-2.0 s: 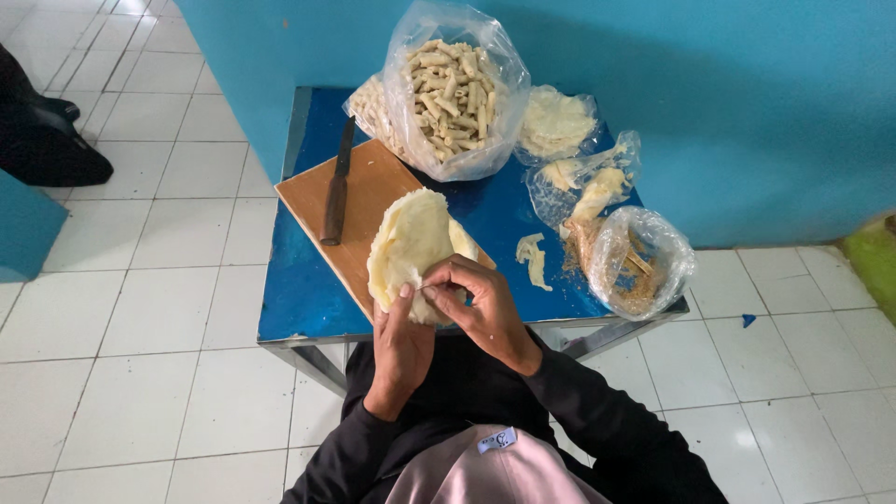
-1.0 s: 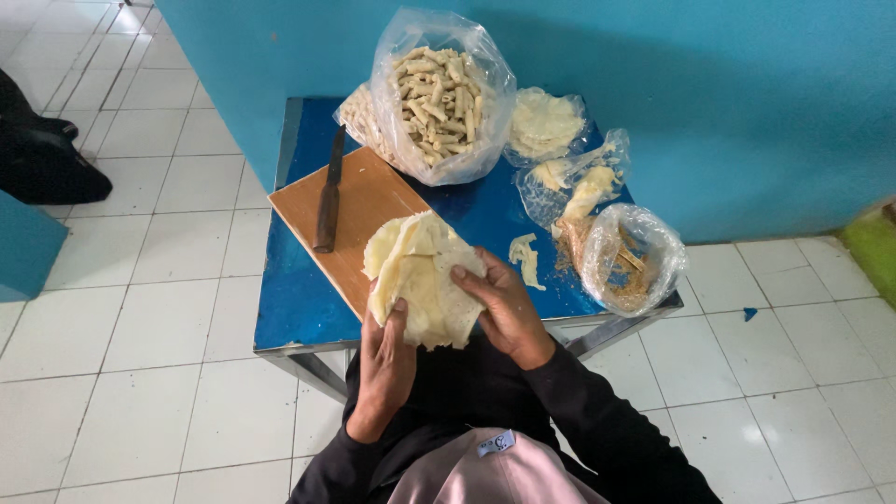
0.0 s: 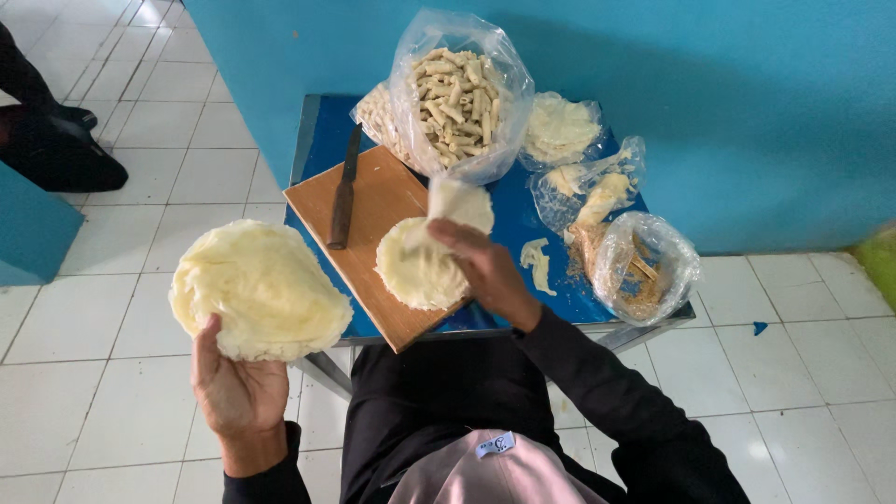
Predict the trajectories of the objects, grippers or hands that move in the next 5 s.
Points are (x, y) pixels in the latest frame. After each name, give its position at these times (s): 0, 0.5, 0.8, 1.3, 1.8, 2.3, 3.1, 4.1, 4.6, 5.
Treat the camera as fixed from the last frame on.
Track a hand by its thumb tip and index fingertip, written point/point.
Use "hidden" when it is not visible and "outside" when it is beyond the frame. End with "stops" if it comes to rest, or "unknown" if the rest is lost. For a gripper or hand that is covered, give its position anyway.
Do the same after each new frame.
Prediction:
stack of pale yellow pastry wrappers: (258, 290) (291, 286) (365, 272) (414, 272) (424, 286) (416, 308) (365, 347) (482, 302) stops
thin round pastry wrapper: (459, 213) (425, 260) stops
thin round pastry wrapper: hidden hidden hidden (434, 283) (461, 291) (453, 309) (481, 303) hidden hidden hidden
left hand: (209, 320)/(221, 279) (236, 310)/(259, 271) (312, 293)/(343, 260) (407, 291)/(408, 260) (418, 315)/(413, 274) (401, 330)/(400, 288) (322, 363)/(332, 320) (462, 319)/(478, 295) (453, 318)/(455, 286) (454, 313)/(455, 284)
right hand: (454, 257)/(438, 231) (434, 299)/(410, 275) (422, 313)/(415, 258) (450, 283)/(441, 283) (499, 268)/(480, 265) (488, 307)/(468, 295) (540, 285)/(508, 277) (499, 317)/(506, 297) (544, 278)/(540, 281) (518, 299)/(495, 291)

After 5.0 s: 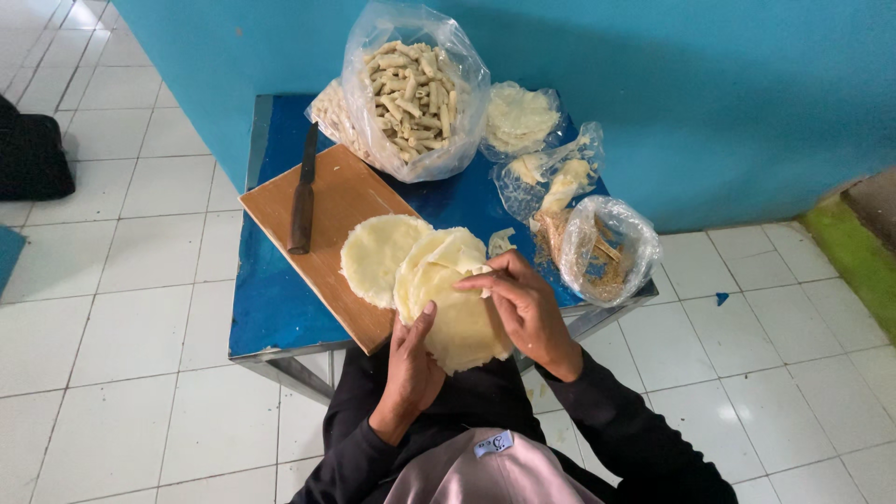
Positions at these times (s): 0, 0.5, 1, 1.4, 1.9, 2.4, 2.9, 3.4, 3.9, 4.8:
stack of pale yellow pastry wrappers: (451, 298) (445, 299) (423, 294) (416, 310) (369, 368) (381, 255) (367, 271) (233, 314) (255, 313) (275, 314)
thin round pastry wrapper: hidden hidden hidden hidden hidden hidden (445, 253) (445, 175) (397, 259) (395, 261)
torn scrap of pastry wrapper: (473, 266) (470, 274) (506, 261) (562, 239) (511, 187) (447, 212) stops
left hand: (427, 309)/(426, 280) (433, 303)/(432, 277) (401, 294)/(399, 266) (395, 308)/(403, 282) (342, 346)/(356, 316) (361, 276)/(383, 249) (336, 294)/(348, 258) (195, 355)/(198, 308) (219, 347)/(222, 307) (240, 346)/(244, 306)
right hand: (489, 290)/(465, 283) (469, 323)/(479, 310) (537, 255)/(524, 234) (575, 192)/(571, 191) (500, 154)/(501, 151) (403, 313)/(407, 260) (475, 249)/(457, 245) (455, 208)/(442, 188) (396, 292)/(376, 265) (438, 236)/(436, 214)

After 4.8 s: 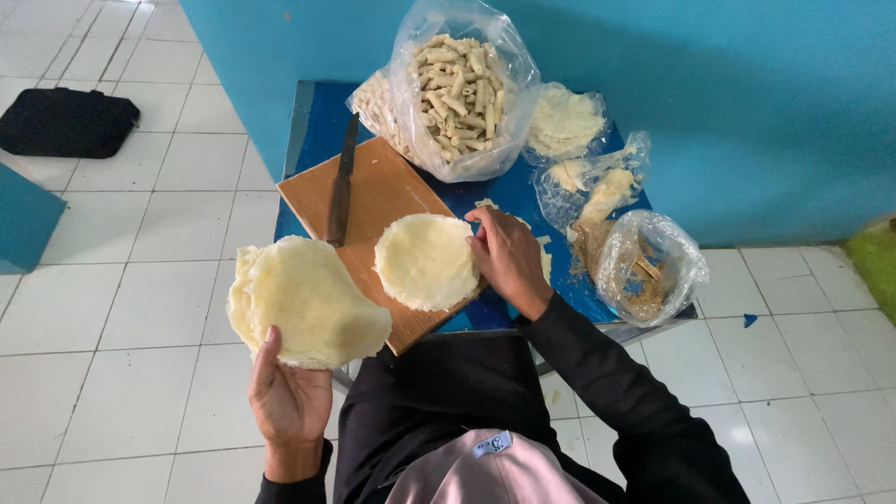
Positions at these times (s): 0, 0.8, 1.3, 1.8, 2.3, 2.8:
stack of pale yellow pastry wrappers: (304, 304) (346, 282) (401, 255) (415, 260) (411, 261) (416, 268)
thin round pastry wrapper: (427, 262) (465, 243) stops
thin round pastry wrapper: hidden hidden (416, 259) (437, 299) (442, 304) (451, 305)
left hand: (269, 334)/(274, 294) (288, 310)/(322, 269) (386, 294)/(401, 254) (414, 300)/(424, 276) (410, 306)/(417, 277) (413, 307)/(426, 284)
right hand: (470, 238)/(471, 215) (409, 281)/(393, 235) (422, 298)/(427, 296) (444, 290)/(444, 297) (475, 273)/(467, 281) (469, 292)/(456, 276)

